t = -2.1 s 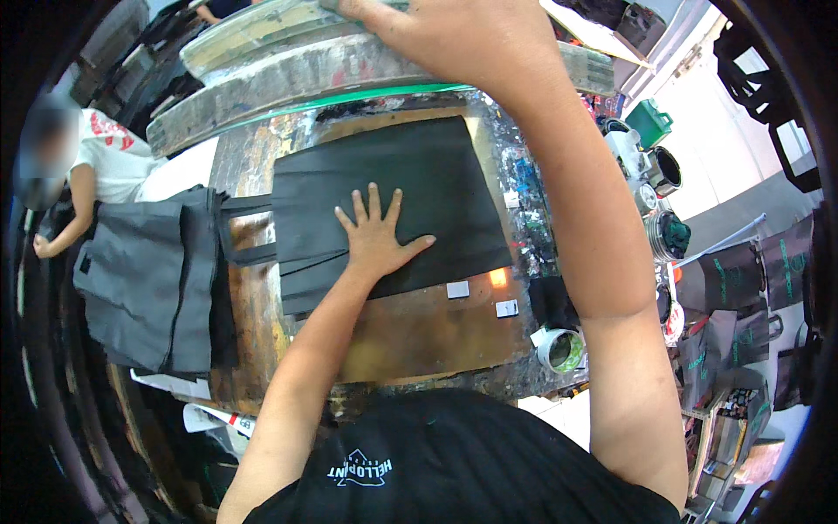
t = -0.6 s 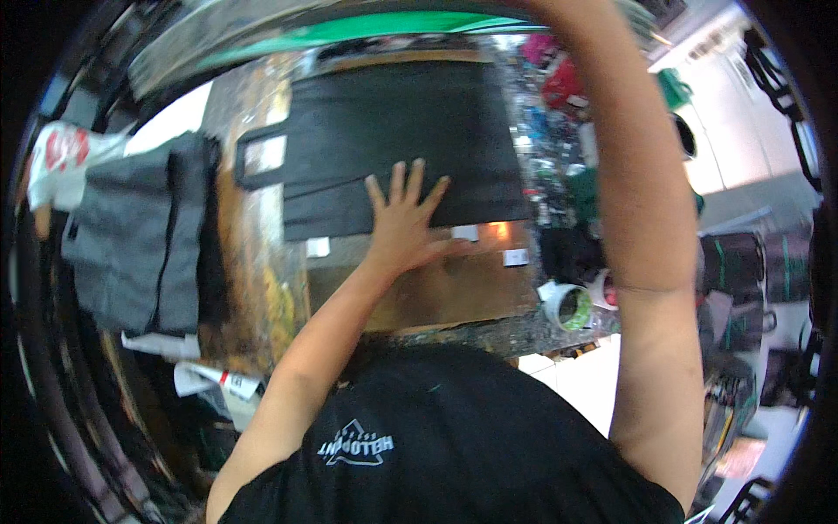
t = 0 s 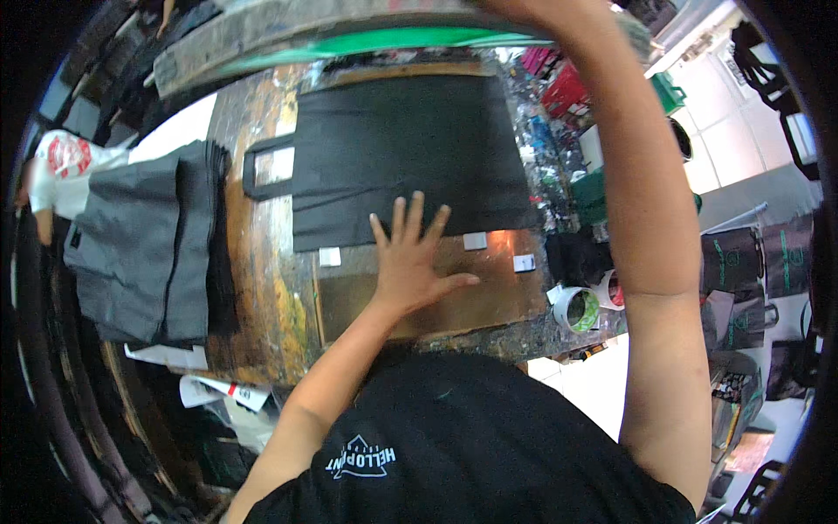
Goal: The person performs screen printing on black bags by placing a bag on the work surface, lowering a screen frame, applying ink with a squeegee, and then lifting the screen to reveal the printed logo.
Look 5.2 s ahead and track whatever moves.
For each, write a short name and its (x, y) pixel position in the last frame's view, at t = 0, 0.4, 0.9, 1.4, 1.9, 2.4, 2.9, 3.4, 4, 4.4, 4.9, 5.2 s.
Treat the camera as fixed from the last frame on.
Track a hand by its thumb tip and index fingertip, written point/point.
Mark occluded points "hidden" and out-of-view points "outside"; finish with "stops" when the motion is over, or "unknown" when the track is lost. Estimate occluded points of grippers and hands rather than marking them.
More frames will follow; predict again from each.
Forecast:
wooden screen frame with green ink: (386, 29) (399, 109) (400, 145) (404, 153) (407, 153) (407, 153) (407, 153) (407, 153) (407, 153) (411, 148) (397, 83) (393, 31)
wooden squeegee: hidden (385, 100) (394, 186) (383, 133) (377, 56) (380, 62) (387, 83) (396, 181) (405, 247) (411, 243) (381, 15) outside
black tote bag: (409, 155) (264, 165) (264, 165) (264, 165) (264, 165) (264, 165) (264, 165) (264, 165) (264, 165) (264, 165) (264, 165) (406, 156)
left hand: (467, 274)/(438, 206) (266, 193)/(237, 152) (341, 277)/(292, 242) (334, 293)/(295, 259) (338, 292)/(284, 255) (377, 72)/(346, 41) (381, 92)/(344, 88) (393, 193)/(351, 186) (378, 281)/(334, 235) (324, 284)/(285, 261) (275, 179)/(217, 164) (313, 218)/(287, 197)
right hand: outside (425, 114)/(459, 65) (459, 209)/(454, 165) (439, 140)/(427, 109) (411, 63)/(405, 34) (418, 63)/(408, 44) (421, 86)/(415, 69) (443, 179)/(439, 166) (451, 256)/(436, 232) (454, 256)/(433, 222) (406, 0)/outside outside

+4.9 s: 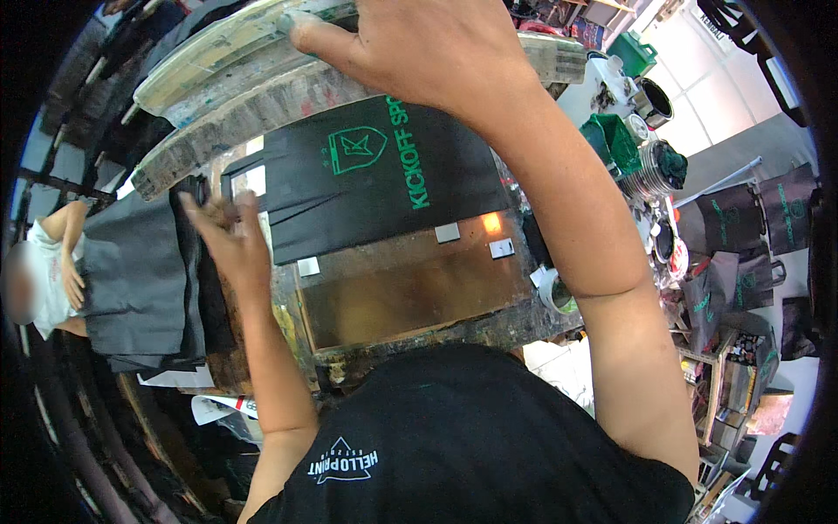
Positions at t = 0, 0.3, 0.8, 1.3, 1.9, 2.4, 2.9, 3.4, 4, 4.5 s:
wooden screen frame with green ink: (347, 89) (335, 38) (328, 56) (348, 44) (346, 44) (340, 42) (334, 43) (331, 37) stops
wooden squeegee: (291, 37) outside outside outside outside outside outside (259, 3) (230, 19) (227, 25)
black tote bag: (382, 168) (379, 153) (245, 222) (166, 274) (184, 504) (184, 504) (184, 504) (184, 504) hidden hidden
black tote bag: (141, 278) (141, 278) (141, 278) (140, 278) (138, 278) (146, 258) (304, 198) (375, 156) (381, 161) (382, 160)
left hand: (245, 202)/(192, 196) (294, 230)/(267, 213) (114, 244)/(116, 228) (78, 374)/(74, 376) (193, 318)/(180, 326) (209, 260)/(201, 264) (387, 203)/(355, 174) (426, 190)/(393, 138) (445, 213)/(405, 159) (446, 195)/(403, 142)
right hand: (307, 17)/outside outside outside outside outside outside outside outside outside outside

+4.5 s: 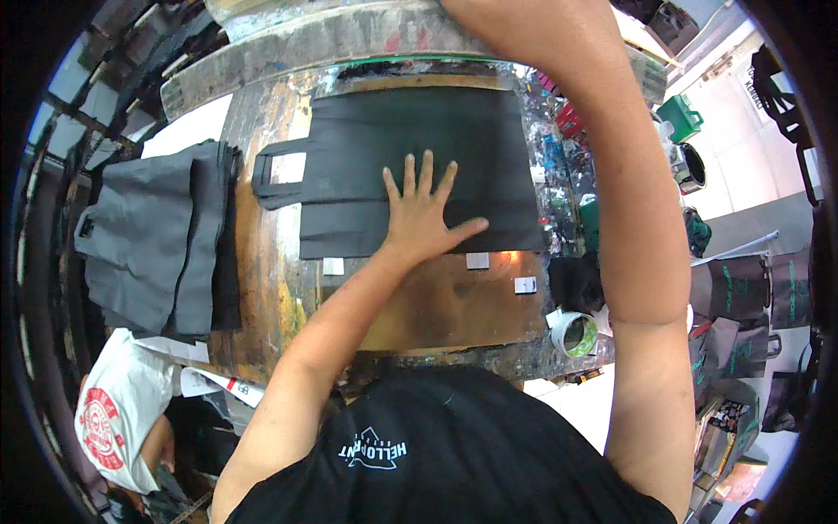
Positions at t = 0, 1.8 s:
wooden screen frame with green ink: (406, 42) (415, 164)
wooden squeegee: (314, 5) (401, 236)
black tote bag: (419, 173) (274, 178)
left hand: (478, 222)/(445, 161) (347, 292)/(298, 258)
right hand: outside (459, 249)/(447, 212)

